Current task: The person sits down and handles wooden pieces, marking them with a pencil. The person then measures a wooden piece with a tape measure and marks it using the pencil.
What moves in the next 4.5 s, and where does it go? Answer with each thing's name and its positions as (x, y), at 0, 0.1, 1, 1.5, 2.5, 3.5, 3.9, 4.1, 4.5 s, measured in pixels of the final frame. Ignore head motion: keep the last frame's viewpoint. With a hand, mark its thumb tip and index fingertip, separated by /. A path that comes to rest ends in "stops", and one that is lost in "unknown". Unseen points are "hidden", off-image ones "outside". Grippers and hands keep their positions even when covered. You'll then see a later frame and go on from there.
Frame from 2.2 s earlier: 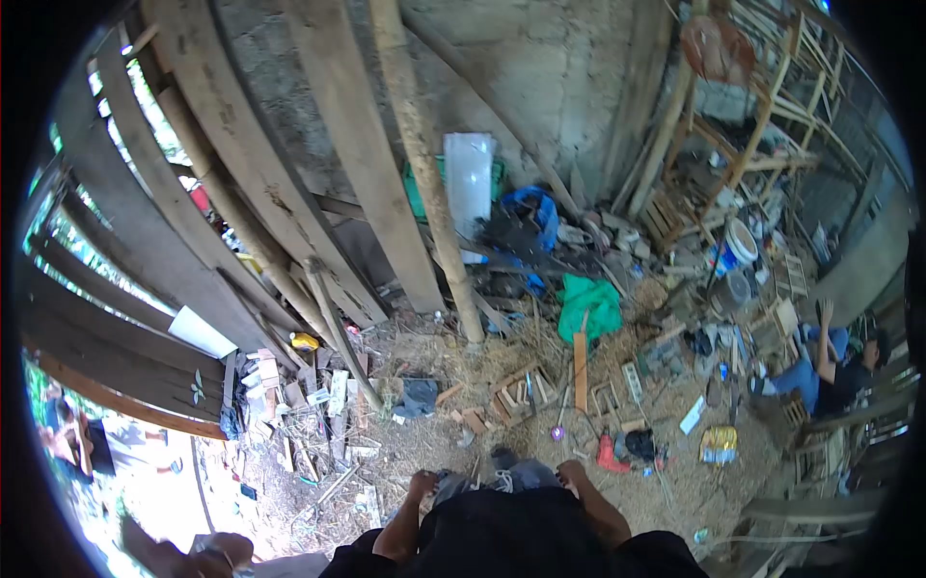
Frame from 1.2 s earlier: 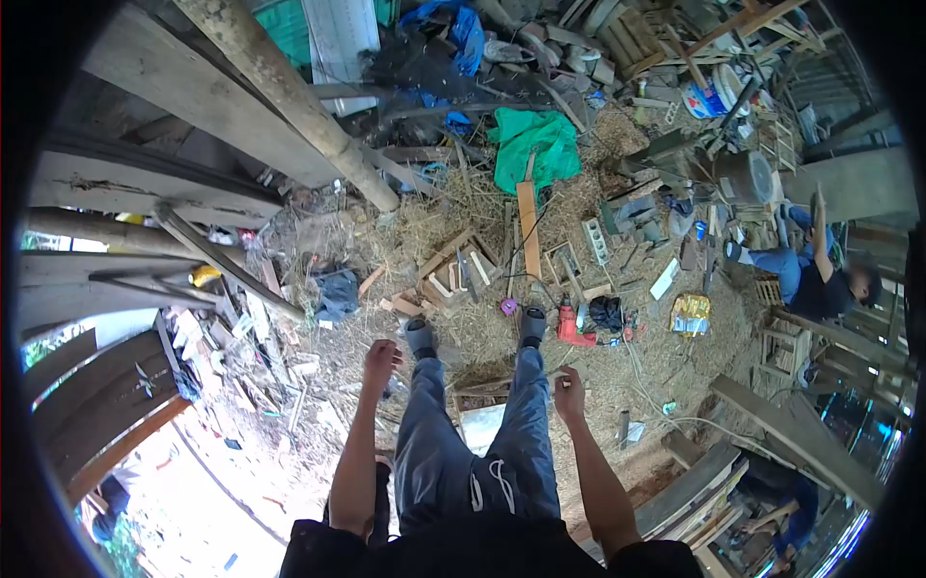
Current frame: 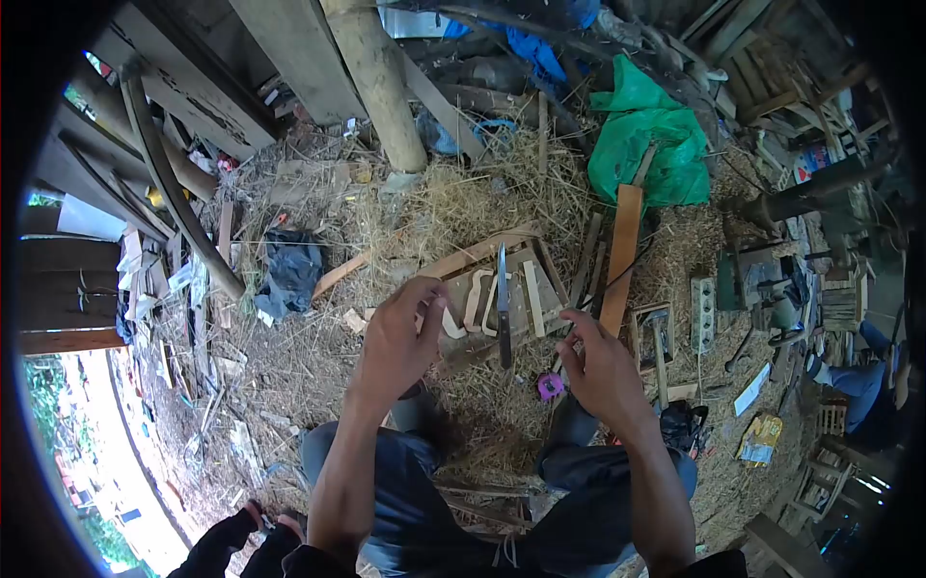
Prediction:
long orange-brown wooden plank: (622, 260) (622, 260) (622, 260) (622, 260) (622, 260) (622, 260) (614, 270) (628, 256) (657, 189)
black pencil: hidden hidden hidden hidden hidden (635, 317) (677, 315) (695, 316) (787, 344)
left hand: (440, 301)/(439, 290) (441, 307)/(439, 295) (402, 396)/(415, 389) (620, 359)/(622, 351) (586, 275)/(582, 267) (601, 275)/(600, 271) (622, 273)/(614, 264) (637, 261)/(628, 248) (682, 247)/(669, 210)
right hand: (567, 350)/(573, 320) (568, 357)/(573, 326) (646, 428)/(653, 394) (734, 471)/(743, 456) (735, 376)/(735, 366) (642, 336)/(647, 334) (662, 333)/(665, 331) (685, 322)/(684, 317) (750, 368)/(753, 370)

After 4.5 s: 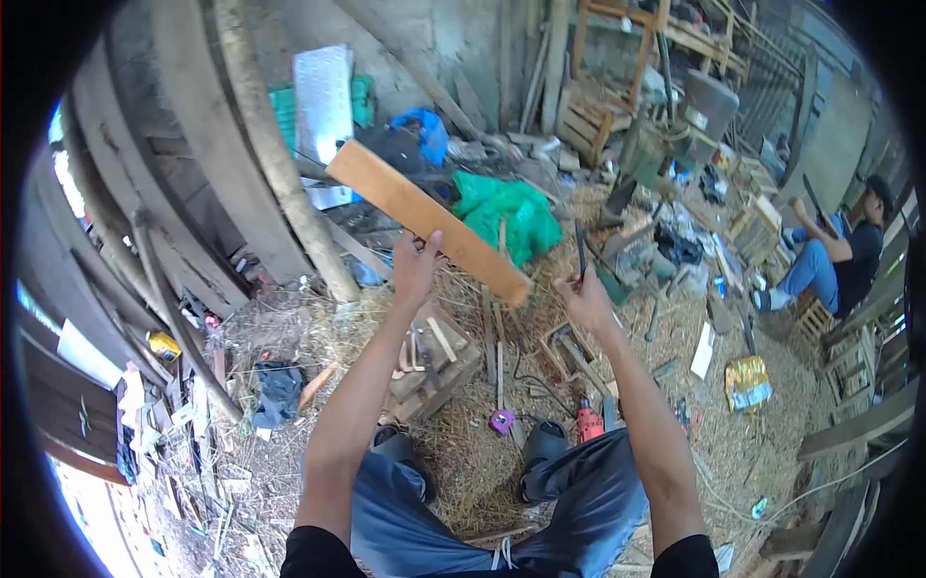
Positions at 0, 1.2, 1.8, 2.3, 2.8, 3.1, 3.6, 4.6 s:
long orange-brown wooden plank: (430, 221) (426, 273) (478, 248) (421, 238) (305, 285) (318, 299) (348, 299) (464, 298)
black pencil: (582, 251) (560, 244) (551, 259) (508, 258) (424, 263) (447, 262) (447, 270) (494, 294)
left hand: (438, 232)/(433, 224) (325, 267)/(329, 261) (465, 243)/(468, 238) (412, 244)/(425, 234) (304, 296)/(312, 283) (250, 308)/(256, 295) (272, 308)/(277, 304) (390, 357)/(366, 354)
right hand: (563, 280)/(578, 284) (523, 282)/(549, 271) (521, 300)/(542, 290) (480, 314)/(505, 286) (408, 323)/(430, 288) (433, 320)/(450, 284) (442, 319)/(447, 282) (486, 336)/(503, 313)

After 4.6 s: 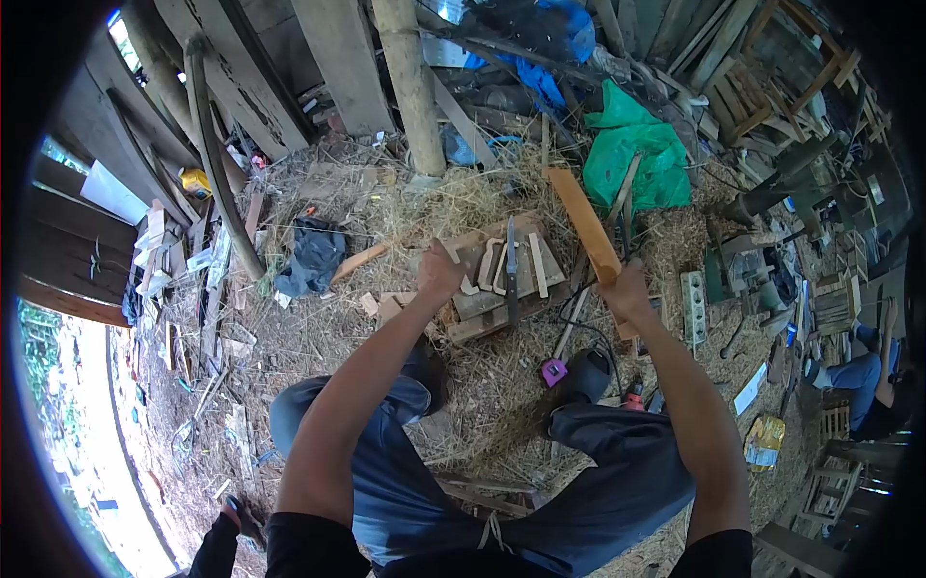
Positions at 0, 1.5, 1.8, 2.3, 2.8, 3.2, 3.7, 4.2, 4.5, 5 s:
long orange-brown wooden plank: (587, 231) (592, 286) stops
black pencil: (625, 243) (586, 215) (559, 240) (523, 260) (538, 259) (534, 254) (510, 270) (517, 263) (546, 263) (542, 275)
knife with dark handle: (512, 272) (512, 272) (512, 272) (518, 238) (533, 252) (533, 239) stops
curved pale wooden handle piece: (462, 275) (495, 271) (459, 266) (471, 275) (470, 275) (467, 278) (463, 283) stops
curved pale wooden handle piece: (486, 263) (486, 263) (486, 263) (486, 263) (486, 263) (486, 263) (486, 263) (481, 263) (481, 263) (488, 241)
thin curved pale wooden handle piece: (499, 269) (499, 269) (499, 269) (499, 269) (499, 269) (499, 269) (499, 269) (500, 258) (523, 261) (516, 271)
left hand: (469, 265)/(439, 251) (497, 240)/(502, 226) (460, 258)/(457, 252) (469, 270)/(465, 264) (468, 271)/(456, 260) (481, 274)/(469, 264) (475, 275)/(470, 267) (467, 257)/(469, 256) (467, 244)/(465, 242) (482, 251)/(483, 243)
right hand: (596, 288)/(625, 269) (576, 251)/(567, 257) (553, 264)/(560, 272) (525, 287)/(538, 285) (540, 286)/(553, 283) (539, 271)/(552, 265) (520, 281)/(531, 273) (502, 280)/(511, 275) (520, 274)/(523, 275) (519, 287)/(526, 290)

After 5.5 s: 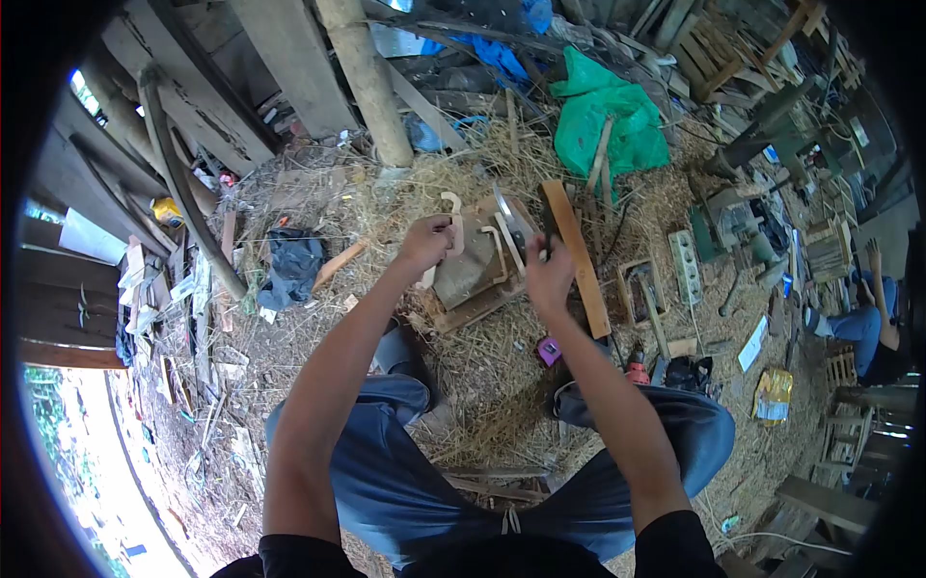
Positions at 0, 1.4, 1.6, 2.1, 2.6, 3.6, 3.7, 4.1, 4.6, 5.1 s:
black pencil: (547, 233) (502, 255) (499, 256) (526, 211) (599, 157) (593, 171) (597, 163) (524, 231) (511, 246) (528, 264)
straight pale wooden stick: (511, 244) (511, 244) (500, 240) (517, 207) (550, 116) (506, 166) (505, 167) (488, 222) (468, 274) (468, 274)
curved pale wooden handle piece: (425, 277) (426, 257) (428, 238) (412, 202) (199, 361) (252, 267) (199, 260) (404, 232) (435, 262) (462, 266)
curved pale wooden handle piece: (456, 224) (482, 249) stops
left hand: (453, 228)/(456, 226) (438, 261)/(421, 251) (429, 241)/(429, 241) (424, 207)/(431, 198) (459, 195)/(464, 166) (423, 181)/(443, 155) (411, 175)/(432, 146) (429, 203)/(429, 196) (442, 270)/(427, 262) (464, 273)/(446, 267)
right hand: (534, 237)/(537, 244) (512, 271)/(523, 254) (514, 271)/(522, 255) (521, 229)/(526, 238) (551, 202)/(553, 182) (560, 213)/(550, 198) (571, 207)/(561, 191) (514, 257)/(518, 246) (508, 258)/(510, 264) (532, 284)/(538, 287)

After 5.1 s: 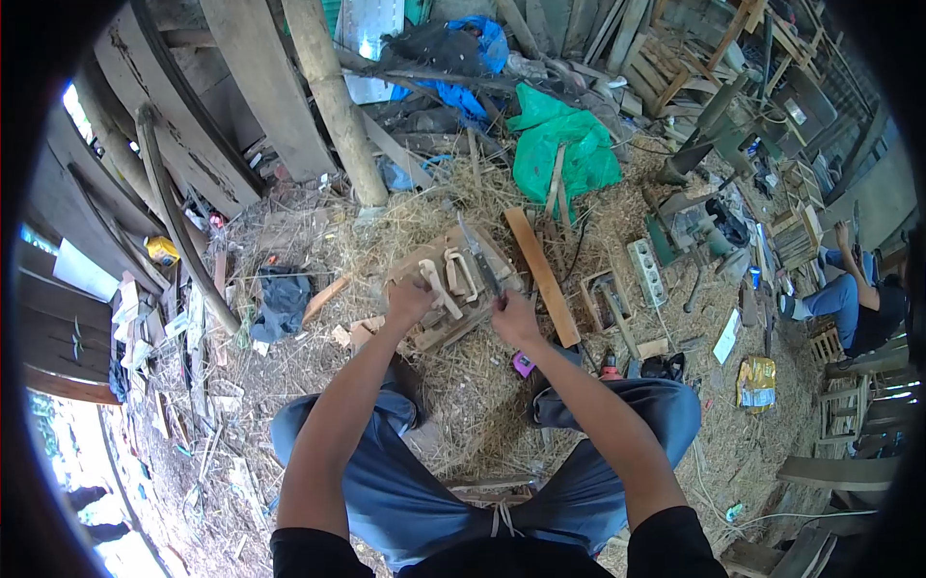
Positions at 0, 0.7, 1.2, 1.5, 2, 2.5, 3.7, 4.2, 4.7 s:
black pencil: (491, 279) (479, 272) (457, 275) (472, 265) (480, 258) (499, 183) (522, 197) (523, 196) (533, 190)
curved pale wooden handle piece: (431, 280) (412, 274) (416, 280) (415, 279) (413, 278) (412, 220) (440, 222) (442, 230) (436, 229)
thin curved pale wooden handle piece: (467, 276) (467, 276) (467, 276) (467, 276) (470, 265) (476, 201) (478, 211) (479, 210) (487, 203)
left hand: (436, 293)/(422, 289) (426, 299)/(411, 293) (426, 302)/(410, 301) (424, 296)/(404, 299) (419, 294)/(406, 292) (409, 234)/(416, 218) (449, 247)/(442, 223) (453, 253)/(446, 227) (449, 257)/(443, 231)
right hand: (496, 296)/(502, 299) (476, 287)/(480, 285) (455, 285)/(463, 278) (469, 279)/(479, 273) (470, 273)/(479, 270) (474, 212)/(482, 207) (472, 236)/(481, 223) (472, 234)/(480, 225) (480, 229)/(493, 218)

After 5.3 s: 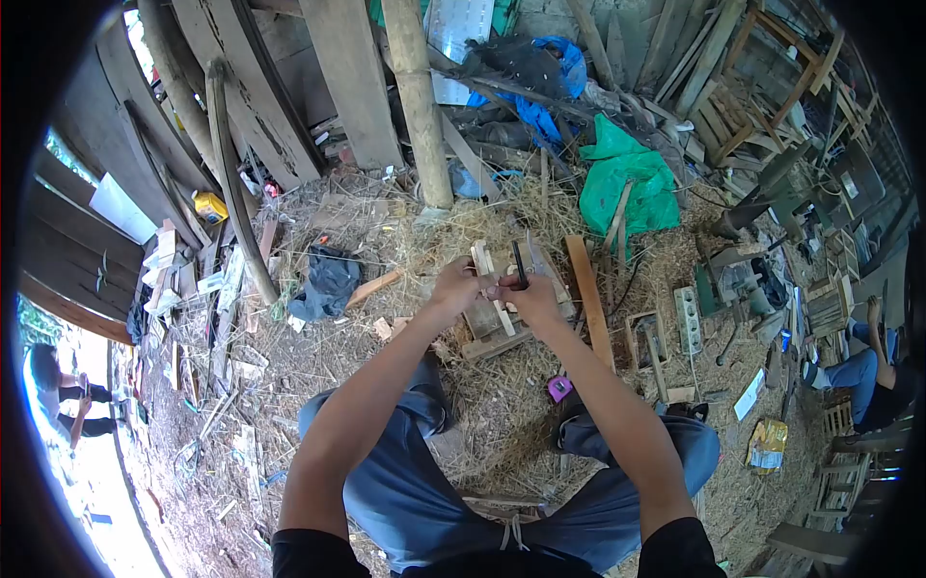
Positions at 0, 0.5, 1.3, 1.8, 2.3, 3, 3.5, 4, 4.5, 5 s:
black pencil: (519, 266) (513, 274) (508, 267) (522, 261) (516, 279) (659, 259) (696, 284) (672, 342) (657, 353) (657, 361)
curved pale wooden handle piece: (480, 264) (472, 263) (480, 256) (481, 260) (473, 297) (479, 317) hidden hidden hidden hidden
thin curved pale wooden handle piece: (491, 266) (480, 259) (492, 254) (504, 255) (505, 275) (520, 271) (558, 290) (568, 312) (570, 321) (571, 325)
left hand: (495, 278)/(489, 269) (483, 276)/(474, 266) (488, 267)/(486, 261) (483, 264)/(485, 262) (468, 282)/(459, 281) (511, 248)/(511, 232) (550, 273)/(545, 242) (561, 301)/(562, 261) (561, 319)/(567, 271) (565, 328)/(571, 277)
right hand: (492, 291)/(499, 288) (511, 289)/(522, 288) (495, 282)/(502, 277) (507, 274)/(512, 270) (509, 290)/(516, 288) (664, 225)/(616, 245) (661, 261)/(649, 242) (614, 305)/(624, 293) (593, 311)/(609, 303) (591, 318)/(610, 307)

